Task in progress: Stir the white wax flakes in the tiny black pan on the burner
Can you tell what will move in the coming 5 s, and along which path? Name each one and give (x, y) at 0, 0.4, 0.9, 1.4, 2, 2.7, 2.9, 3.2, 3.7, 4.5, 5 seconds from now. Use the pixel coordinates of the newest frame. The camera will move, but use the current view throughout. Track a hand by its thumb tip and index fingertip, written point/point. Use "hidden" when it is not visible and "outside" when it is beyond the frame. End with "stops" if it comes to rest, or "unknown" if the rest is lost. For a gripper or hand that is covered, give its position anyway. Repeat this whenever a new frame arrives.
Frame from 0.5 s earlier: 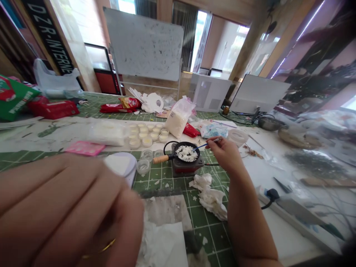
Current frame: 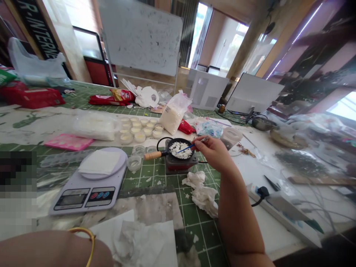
thin blue stirring tool: (191, 146) (194, 142) (200, 140) (197, 143) (204, 143) (193, 146) (195, 148) (195, 153) (199, 147) (205, 137) (201, 136)
crumpled white tissue wad: (202, 194) (202, 194) (202, 194) (202, 194) (202, 194) (202, 194) (202, 194) (202, 194) (202, 194) (202, 194) (211, 202)
small square electric burner: (181, 163) (181, 163) (181, 163) (181, 163) (181, 163) (181, 162) (181, 164) (181, 171) stops
right hand: (198, 141)/(195, 143) (200, 139)/(196, 140) (206, 139)/(203, 139) (203, 140)/(200, 142) (207, 141)/(203, 144) (201, 141)/(197, 144) (200, 143)/(196, 146) (204, 150)/(197, 152) (204, 143)/(201, 145) (211, 134)/(207, 139) (205, 131)/(204, 138)

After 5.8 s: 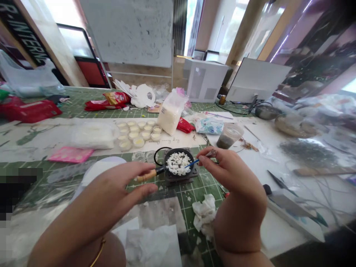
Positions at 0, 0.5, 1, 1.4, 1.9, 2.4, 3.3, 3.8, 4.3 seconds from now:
thin blue stirring tool: (197, 161) (191, 156) (193, 157) (193, 161) (190, 155) (181, 158) (177, 156) (180, 153) (185, 156)
left hand: (158, 186)/(158, 169) (155, 174)/(149, 179) (151, 169)/(146, 178) (151, 169)/(146, 177) (152, 169)/(147, 178) (152, 169)/(146, 177) (151, 168)/(147, 176) (150, 169)/(146, 176) (151, 164)/(146, 173)
right hand: (202, 157)/(199, 160) (192, 152)/(190, 156) (196, 152)/(195, 156) (196, 156)/(194, 158) (195, 154)/(193, 158) (186, 154)/(182, 156) (181, 154)/(178, 156) (183, 150)/(181, 154) (191, 150)/(188, 155)

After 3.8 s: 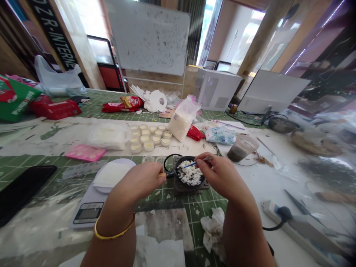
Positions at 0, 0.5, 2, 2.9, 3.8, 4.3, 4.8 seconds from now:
thin blue stirring tool: (195, 163) (200, 167) (212, 169) (211, 165) (218, 164) (218, 165) (209, 165)
left hand: (162, 176)/(158, 183) (163, 171)/(157, 180) (165, 172)/(160, 179) (163, 175)/(160, 180) (203, 190)/(200, 176) (200, 179)/(198, 173) (186, 170)/(184, 161)
right hand: (198, 161)/(195, 164) (207, 162)/(203, 166) (212, 162)/(211, 169) (215, 158)/(214, 164) (222, 156)/(223, 163) (222, 157)/(222, 163) (212, 159)/(210, 164)

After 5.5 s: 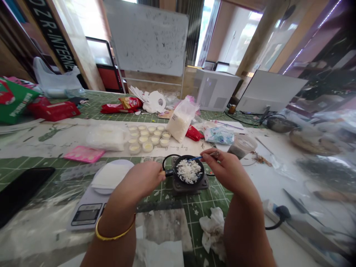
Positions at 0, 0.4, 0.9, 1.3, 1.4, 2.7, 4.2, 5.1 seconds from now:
thin blue stirring tool: (200, 157) (192, 159) (203, 159) (203, 156) (201, 159) (204, 164) (208, 170) (201, 167)
right hand: (203, 156)/(199, 158) (199, 159)/(193, 160) (209, 157)/(205, 160) (209, 156)/(205, 159) (207, 158)/(203, 161) (206, 159)/(205, 168) (210, 162)/(209, 169) (205, 161)/(203, 168)

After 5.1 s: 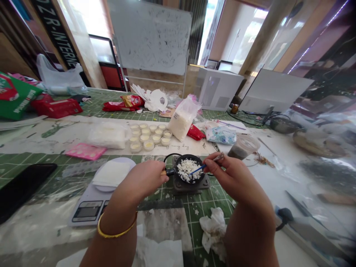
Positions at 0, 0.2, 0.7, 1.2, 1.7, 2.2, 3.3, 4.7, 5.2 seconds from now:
thin blue stirring tool: (202, 167) (203, 166) (202, 171) (215, 159) (207, 161) (202, 158) (196, 159) (201, 160) (190, 161)
right hand: (207, 161)/(204, 168) (206, 162)/(204, 169) (205, 163)/(205, 170) (218, 154)/(217, 161) (211, 155)/(210, 161) (206, 154)/(204, 158) (200, 156)/(196, 159) (203, 155)/(201, 160) (198, 156)/(196, 161)

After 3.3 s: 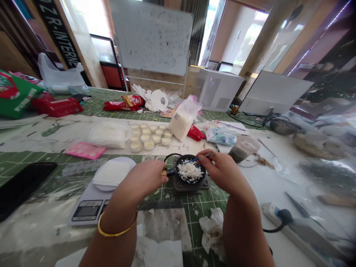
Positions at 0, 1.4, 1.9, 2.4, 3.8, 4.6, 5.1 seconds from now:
thin blue stirring tool: (196, 159) (202, 160) (190, 162) (202, 158) (205, 158) (209, 162) (204, 169)
right hand: (200, 156)/(196, 159) (203, 155)/(201, 160) (198, 156)/(196, 161) (206, 153)/(203, 158) (210, 154)/(208, 161) (212, 156)/(212, 164) (207, 161)/(207, 170)

